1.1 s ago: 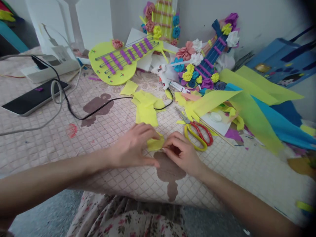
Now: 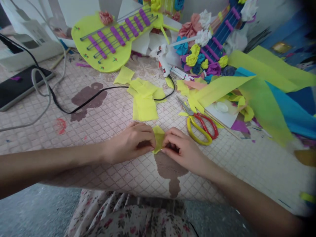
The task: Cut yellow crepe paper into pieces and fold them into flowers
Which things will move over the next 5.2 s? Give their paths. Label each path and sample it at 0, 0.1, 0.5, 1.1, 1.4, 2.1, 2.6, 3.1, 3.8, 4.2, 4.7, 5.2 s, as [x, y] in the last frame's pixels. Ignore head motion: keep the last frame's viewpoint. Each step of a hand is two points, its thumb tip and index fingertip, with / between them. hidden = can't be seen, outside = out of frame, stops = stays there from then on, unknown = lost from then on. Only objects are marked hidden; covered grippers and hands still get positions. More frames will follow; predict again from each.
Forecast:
left hand: [152, 147]/[153, 150] [152, 146]/[154, 149] [148, 148]/[150, 151] [150, 152]/[153, 158] [150, 150]/[153, 156] [152, 147]/[153, 148] stops

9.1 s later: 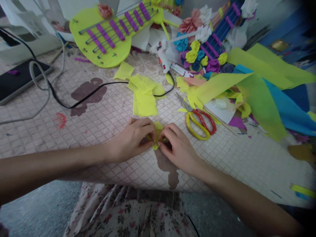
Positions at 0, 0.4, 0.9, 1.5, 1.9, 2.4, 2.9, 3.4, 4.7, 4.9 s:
left hand: [153, 141]/[153, 141] [154, 146]/[153, 141] [153, 142]/[153, 141] [151, 142]/[153, 141] [149, 134]/[153, 134] [154, 143]/[154, 143] [154, 144]/[153, 142] [155, 144]/[154, 142] [152, 134]/[153, 135] [150, 129]/[151, 124]
right hand: [162, 142]/[160, 142] [162, 143]/[160, 142] [162, 143]/[160, 142] [160, 144]/[159, 142] [157, 145]/[159, 142] [164, 142]/[163, 142] [162, 142]/[162, 144] [163, 142]/[162, 144] [172, 132]/[172, 129] [172, 128]/[172, 126]

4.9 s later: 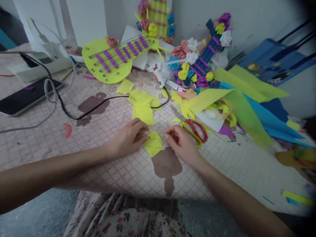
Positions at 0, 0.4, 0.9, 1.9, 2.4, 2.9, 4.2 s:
left hand: [148, 137]/[149, 133] [152, 137]/[151, 136] [151, 145]/[153, 133] [145, 137]/[144, 136] [147, 144]/[149, 145] [147, 144]/[148, 147] [148, 141]/[149, 142]
right hand: [167, 136]/[167, 135] [161, 137]/[162, 135] [163, 133]/[166, 132] [169, 142]/[168, 142] [164, 146]/[161, 146] stops

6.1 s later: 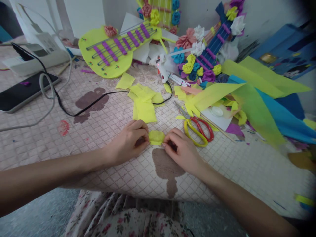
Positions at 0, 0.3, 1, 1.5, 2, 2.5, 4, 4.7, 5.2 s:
left hand: [148, 140]/[148, 143] [148, 140]/[148, 143] [147, 139]/[147, 142] [148, 138]/[146, 141] [148, 139]/[146, 142] [147, 138]/[151, 141] [151, 135]/[154, 129] [153, 137]/[156, 126] [155, 126]/[154, 128]
right hand: [166, 144]/[166, 147] [166, 143]/[167, 147] [165, 143]/[166, 147] [165, 143]/[167, 147] [165, 144]/[167, 146] [166, 143]/[164, 145] [169, 134]/[167, 134] [166, 139]/[167, 133] [167, 137]/[168, 137]

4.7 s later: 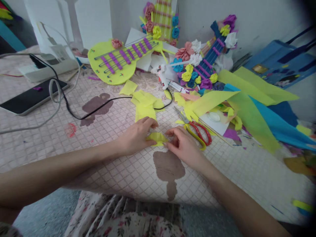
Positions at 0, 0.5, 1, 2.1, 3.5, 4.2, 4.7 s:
left hand: [154, 141]/[157, 130] [157, 130]/[156, 131] [164, 137]/[158, 134] [163, 132]/[161, 129] [154, 129]/[151, 129] [148, 143]/[148, 140] [144, 140]/[146, 143]
right hand: [167, 143]/[167, 137] [168, 141]/[169, 141] [164, 142]/[163, 143] [162, 143]/[163, 143] [163, 144]/[160, 142] [165, 145]/[163, 147] [163, 147]/[161, 148]

